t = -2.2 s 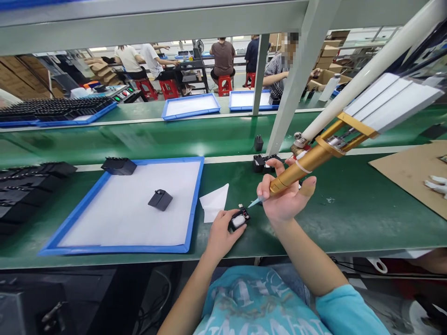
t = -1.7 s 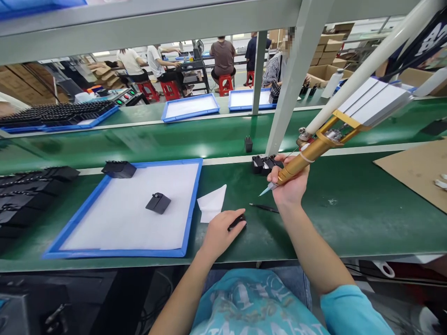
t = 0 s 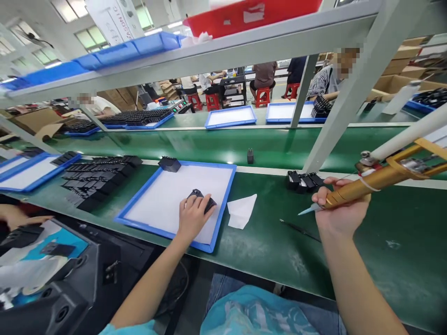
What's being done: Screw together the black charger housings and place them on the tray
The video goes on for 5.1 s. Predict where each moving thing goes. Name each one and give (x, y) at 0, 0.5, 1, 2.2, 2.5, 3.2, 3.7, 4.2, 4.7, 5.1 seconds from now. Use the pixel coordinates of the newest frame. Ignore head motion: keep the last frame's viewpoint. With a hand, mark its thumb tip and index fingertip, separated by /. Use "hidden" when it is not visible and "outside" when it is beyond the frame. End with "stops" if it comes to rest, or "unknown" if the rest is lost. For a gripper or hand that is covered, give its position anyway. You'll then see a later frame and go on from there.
gold glue dispenser with blue tip: (370, 183) (366, 185) (369, 186) (365, 182) (363, 184) (358, 199) (360, 201) (350, 199) (352, 199) (352, 193)
black charger housing: (208, 204) (196, 186) stops
black charger housing: (196, 195) (190, 183) stops
black charger housing: (250, 156) (250, 156) (242, 148) (274, 234) (271, 235) (270, 235) (270, 237) (272, 236) (277, 234) (268, 236)
left hand: (214, 207)/(211, 196) (199, 188)/(194, 178) (236, 160)/(227, 148) (273, 239)/(278, 225) (260, 235)/(261, 221) (272, 238)/(267, 224) (272, 242)/(268, 227) (277, 240)/(272, 225) (283, 240)/(277, 223) (269, 242)/(269, 226)
right hand: (356, 187)/(340, 186) (353, 188)/(340, 184) (353, 188)/(340, 182) (357, 186)/(339, 182) (356, 187)/(336, 184) (374, 208)/(321, 192) (374, 211)/(323, 198) (365, 210)/(318, 191) (364, 210)/(320, 189) (371, 202)/(326, 182)

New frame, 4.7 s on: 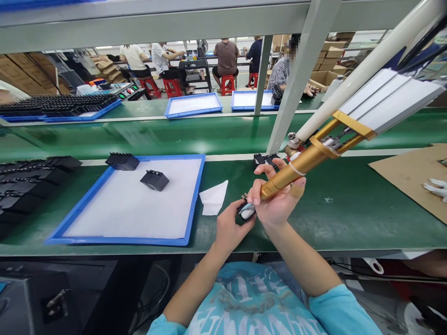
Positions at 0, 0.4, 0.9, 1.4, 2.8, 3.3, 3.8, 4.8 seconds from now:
gold glue dispenser with blue tip: (298, 167) (298, 164) (305, 157) (306, 157) (307, 157) (306, 158) (308, 157) (304, 159)
black charger housing: (159, 181) (159, 181) (159, 181) (159, 181) (159, 181) (159, 179) (153, 191) (158, 211)
black charger housing: (150, 179) (150, 179) (150, 179) (150, 179) (150, 179) (149, 177) (165, 185) (171, 200)
black charger housing: (245, 211) (238, 216) (240, 213) (244, 216) (172, 183) (166, 181) (135, 198) (139, 225)
left hand: (252, 216)/(246, 202) (242, 221)/(240, 207) (245, 214)/(248, 205) (249, 216)/(249, 208) (180, 185)/(177, 179) (172, 182)/(155, 168) (117, 193)/(147, 176) (123, 226)/(157, 186)
right hand: (306, 175)/(275, 163) (311, 168)/(280, 157) (314, 159)/(289, 152) (315, 161)/(291, 152) (317, 160)/(293, 153) (316, 160)/(291, 154) (318, 160)/(292, 154) (320, 159)/(293, 153)

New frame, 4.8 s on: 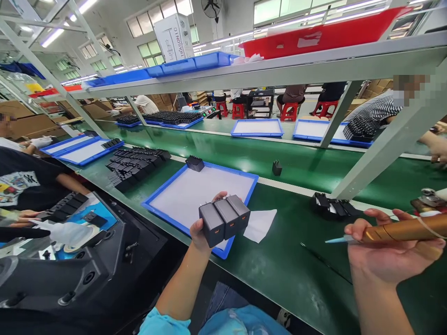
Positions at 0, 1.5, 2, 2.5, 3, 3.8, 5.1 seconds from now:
gold glue dispenser with blue tip: (416, 229) hidden (431, 228) (425, 225) (420, 225) (415, 230) (425, 243)
black charger housing: (226, 219) (205, 165) (210, 167) stops
black charger housing: (238, 213) (199, 163) (205, 165) stops
black charger housing: (212, 224) (212, 167) (215, 169) stops
black charger housing: (277, 168) (277, 168) (251, 152) (281, 196) (283, 253) (286, 259) (301, 252)
left hand: (201, 219)/(224, 194) (215, 172)/(207, 156) (247, 162)/(240, 149) (267, 208)/(269, 191) (285, 257)/(288, 239) (278, 262)/(279, 247) (304, 264)/(301, 243)

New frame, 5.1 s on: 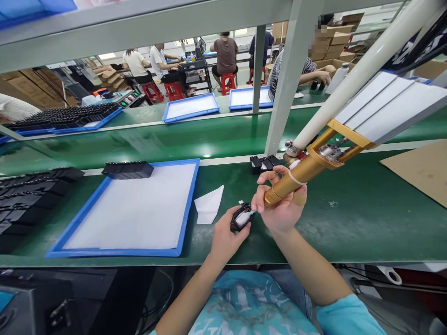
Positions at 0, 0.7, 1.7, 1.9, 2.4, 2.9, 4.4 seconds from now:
gold glue dispenser with blue tip: (298, 176) (297, 177) (300, 168) (300, 167) (300, 166) (300, 163) (303, 159)
black charger housing: (242, 217) (251, 217) (240, 219) (244, 217) (240, 218) (216, 223) (158, 206)
black charger housing: (256, 165) (256, 165) (256, 165) (256, 165) (256, 165) (256, 165) (244, 170)
left hand: (247, 224)/(243, 208) (258, 223)/(253, 205) (244, 219)/(248, 212) (248, 221)/(248, 211) (240, 214)/(242, 205) (210, 206)/(222, 200) (249, 182)/(245, 165)
right hand: (305, 182)/(276, 171) (305, 185)/(276, 173) (307, 174)/(280, 164) (307, 174)/(280, 163) (307, 172)/(283, 162) (311, 167)/(290, 158) (315, 163)/(293, 161)

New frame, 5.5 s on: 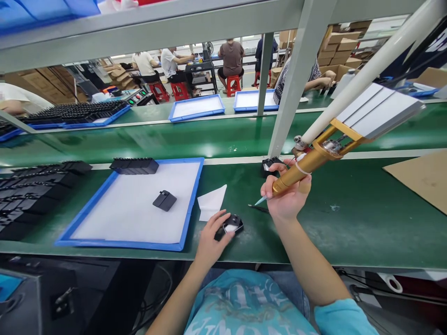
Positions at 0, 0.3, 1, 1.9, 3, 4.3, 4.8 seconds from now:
black charger housing: (231, 227) (235, 222) (242, 217) (254, 214) (239, 214) (218, 220) (185, 227)
left hand: (231, 228)/(230, 215) (240, 227)/(235, 216) (246, 223)/(241, 212) (261, 219)/(257, 206) (243, 211)/(246, 202) (212, 208)/(224, 200) (180, 218)/(189, 203)
right hand: (310, 173)/(285, 163) (308, 181)/(277, 170) (310, 182)/(280, 174) (310, 183)/(281, 181) (308, 177)/(285, 166) (311, 175)/(287, 163) (312, 175)/(288, 163)

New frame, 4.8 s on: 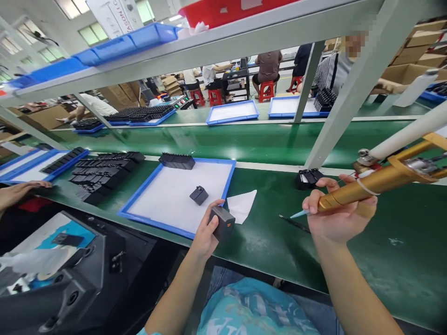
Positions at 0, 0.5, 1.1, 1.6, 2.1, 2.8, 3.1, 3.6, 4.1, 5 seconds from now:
gold glue dispenser with blue tip: (369, 185) (366, 187) (367, 186) (366, 182) (362, 181) (364, 181) (363, 183) (361, 192) (362, 193) (365, 193)
black charger housing: (223, 223) (220, 231) (206, 199) stops
black charger housing: (305, 179) (305, 179) (305, 179) (305, 179) (286, 186) (263, 225) (264, 225) (271, 224) (273, 226) (288, 226)
left hand: (217, 214)/(223, 202) (214, 227)/(220, 203) (210, 201)/(207, 191) (275, 185)/(275, 166) (290, 200)/(290, 174) (265, 232)/(262, 209) (256, 225)/(259, 219) (276, 230)/(273, 216) (278, 233)/(274, 219) (295, 233)/(291, 217)
right hand: (379, 196)/(342, 177) (376, 195)/(341, 177) (378, 196)/(340, 176) (374, 190)/(348, 176) (374, 188)/(349, 177) (376, 189)/(347, 176) (373, 192)/(343, 179) (373, 199)/(334, 181) (372, 200)/(333, 186) (373, 203)/(334, 195)

